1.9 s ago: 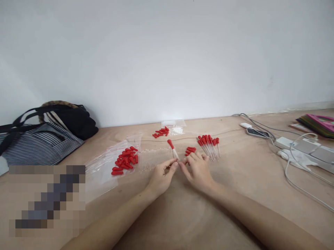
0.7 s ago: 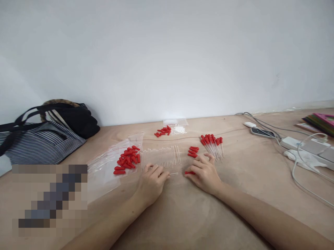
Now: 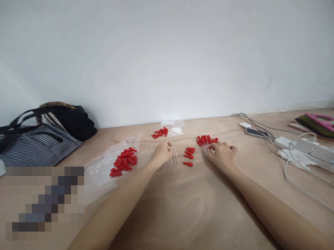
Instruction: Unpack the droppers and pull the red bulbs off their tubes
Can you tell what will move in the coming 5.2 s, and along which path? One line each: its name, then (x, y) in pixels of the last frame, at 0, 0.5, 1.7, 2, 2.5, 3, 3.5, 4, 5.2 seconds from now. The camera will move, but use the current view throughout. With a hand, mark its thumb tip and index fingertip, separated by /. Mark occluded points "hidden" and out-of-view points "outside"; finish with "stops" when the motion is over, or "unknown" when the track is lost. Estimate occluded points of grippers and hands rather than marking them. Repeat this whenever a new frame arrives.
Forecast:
red rubber bulb: hidden hidden hidden hidden (193, 136) (171, 144) (178, 178) (180, 179) (184, 165)
clear dropper tube: hidden hidden hidden hidden (198, 145) (171, 157) (170, 179) (170, 180) (143, 155)
left hand: (168, 151)/(171, 148) (172, 151)/(172, 149) (189, 161)/(192, 158) (182, 172)/(184, 172) (167, 181)/(169, 183) (172, 158)/(176, 159) (169, 179)/(170, 180) (168, 178)/(167, 183) (140, 159)/(145, 156)
right hand: (208, 147)/(209, 150) (204, 151)/(208, 153) (204, 151)/(207, 154) (204, 151)/(207, 156) (201, 150)/(203, 157) (179, 172)/(183, 171) (176, 180)/(176, 178) (178, 178)/(179, 179) (204, 147)/(206, 149)

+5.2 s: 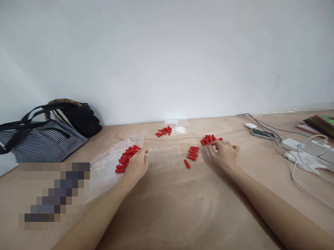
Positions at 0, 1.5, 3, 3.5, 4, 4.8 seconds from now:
red rubber bulb: (187, 164) (186, 161) (187, 150) stops
red rubber bulb: hidden hidden (172, 151) (182, 174) (189, 167) (200, 156)
clear dropper tube: hidden hidden (174, 163) (175, 177) (164, 167) (157, 149)
left hand: (145, 156)/(149, 153) (185, 160)/(184, 162) (177, 162)/(181, 168) (174, 175)/(173, 183) (164, 166)/(165, 175) (158, 151)/(160, 150)
right hand: (208, 146)/(210, 148) (216, 145)/(219, 152) (181, 169)/(185, 173) (185, 172)/(182, 173) (197, 157)/(195, 158) (205, 147)/(206, 149)

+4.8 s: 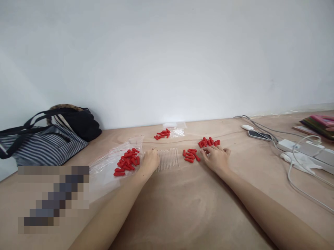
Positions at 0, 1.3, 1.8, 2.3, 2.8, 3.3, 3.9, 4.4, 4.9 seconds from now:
clear dropper tube: (156, 152) (155, 159) (155, 159) (155, 159) (155, 159) (155, 159) hidden hidden hidden
red rubber bulb: hidden (171, 161) (183, 174) (181, 184) (182, 185) (188, 163) (187, 166) stops
clear dropper tube: hidden (177, 169) (171, 175) (173, 184) (174, 185) (170, 172) (161, 152) hidden hidden
left hand: (157, 154)/(158, 153) (176, 177)/(182, 175) (172, 177)/(176, 177) (174, 184)/(175, 187) (172, 183)/(174, 188) (164, 177)/(171, 174) (160, 157)/(163, 154) (165, 169)/(165, 171) (174, 175)/(178, 169)
right hand: (203, 150)/(204, 152) (179, 171)/(184, 180) (180, 179)/(182, 167) (179, 184)/(179, 185) (180, 185)/(183, 187) (187, 160)/(189, 155) (202, 152)/(204, 155) (202, 155)/(205, 161) (186, 165)/(188, 170)

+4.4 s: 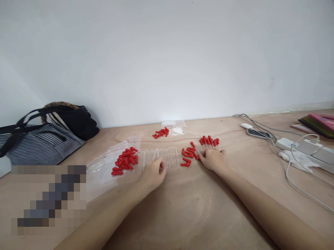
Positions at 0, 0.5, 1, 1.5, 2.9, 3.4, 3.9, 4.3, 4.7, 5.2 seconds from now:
red rubber bulb: hidden (175, 149) (179, 173) (179, 179) hidden hidden hidden hidden hidden hidden
clear dropper tube: hidden (181, 160) (169, 175) (171, 179) (151, 152) hidden hidden hidden hidden hidden
red rubber bulb: hidden hidden hidden hidden hidden (201, 139) (171, 153) (181, 171) (179, 179) (185, 165)
clear dropper tube: hidden hidden hidden hidden hidden (206, 147) (175, 164) (171, 173) (171, 179) (167, 170)
left hand: (163, 168)/(163, 170) (173, 173)/(177, 168) (167, 174)/(169, 175) (169, 177)/(168, 181) (150, 153)/(151, 153) (167, 182)/(168, 184) (177, 166)/(180, 166) (168, 174)/(171, 173) (168, 177)/(168, 181) (163, 172)/(164, 175)
right hand: (201, 153)/(204, 159) (184, 164)/(187, 169) (181, 178)/(184, 165) (180, 176)/(177, 177) (208, 148)/(211, 151) (206, 148)/(209, 154) (177, 174)/(183, 183) (181, 177)/(183, 163) (178, 177)/(178, 177) (191, 163)/(191, 165)

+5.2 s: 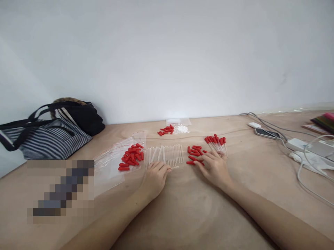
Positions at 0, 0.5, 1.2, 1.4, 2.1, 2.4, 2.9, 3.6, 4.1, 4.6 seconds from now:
clear dropper tube: (172, 167) (166, 148) hidden hidden hidden hidden hidden hidden hidden hidden
red rubber bulb: hidden hidden hidden hidden (206, 134) (179, 155) (185, 171) (185, 173) (199, 158) hidden
clear dropper tube: hidden hidden hidden hidden (210, 144) (182, 167) (176, 172) (177, 173) (170, 152) (169, 145)
left hand: (169, 169)/(170, 171) (166, 153)/(167, 153) (173, 177)/(173, 177) (172, 176)/(172, 179) (173, 172)/(175, 175) (182, 169)/(186, 167) (176, 172)/(177, 174) (174, 172)/(175, 176) (170, 152)/(173, 154) (169, 151)/(172, 148)
right hand: (197, 161)/(197, 163) (213, 145)/(213, 147) (215, 148)/(219, 153) (215, 148)/(219, 155) (207, 145)/(208, 153) (182, 171)/(189, 183) (183, 176)/(183, 166) (183, 173)/(185, 174) (198, 151)/(198, 150) (220, 144)/(222, 147)

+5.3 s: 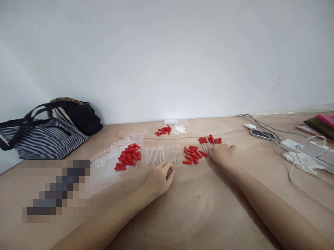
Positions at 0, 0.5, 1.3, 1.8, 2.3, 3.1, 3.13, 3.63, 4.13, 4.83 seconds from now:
red rubber bulb: hidden (181, 141) (178, 174) (180, 174) (196, 160) (208, 160) (208, 160) (202, 156) hidden hidden
clear dropper tube: hidden (187, 151) (171, 174) (172, 174) (164, 159) (167, 142) (167, 142) hidden hidden hidden
left hand: (171, 170)/(172, 172) (177, 165)/(180, 164) (172, 174)/(172, 176) (170, 172)/(170, 177) (162, 160)/(166, 160) (168, 148)/(170, 144) (171, 148)/(173, 145) (186, 162)/(186, 164) (200, 169)/(201, 171) (191, 138)/(189, 136)
right hand: (213, 149)/(214, 155) (191, 155)/(192, 160) (177, 173)/(177, 173) (179, 172)/(181, 175) (194, 153)/(193, 153) (213, 145)/(213, 148) (212, 147)/(212, 150) (207, 155)/(204, 153) (208, 149)/(211, 154) (206, 150)/(210, 156)

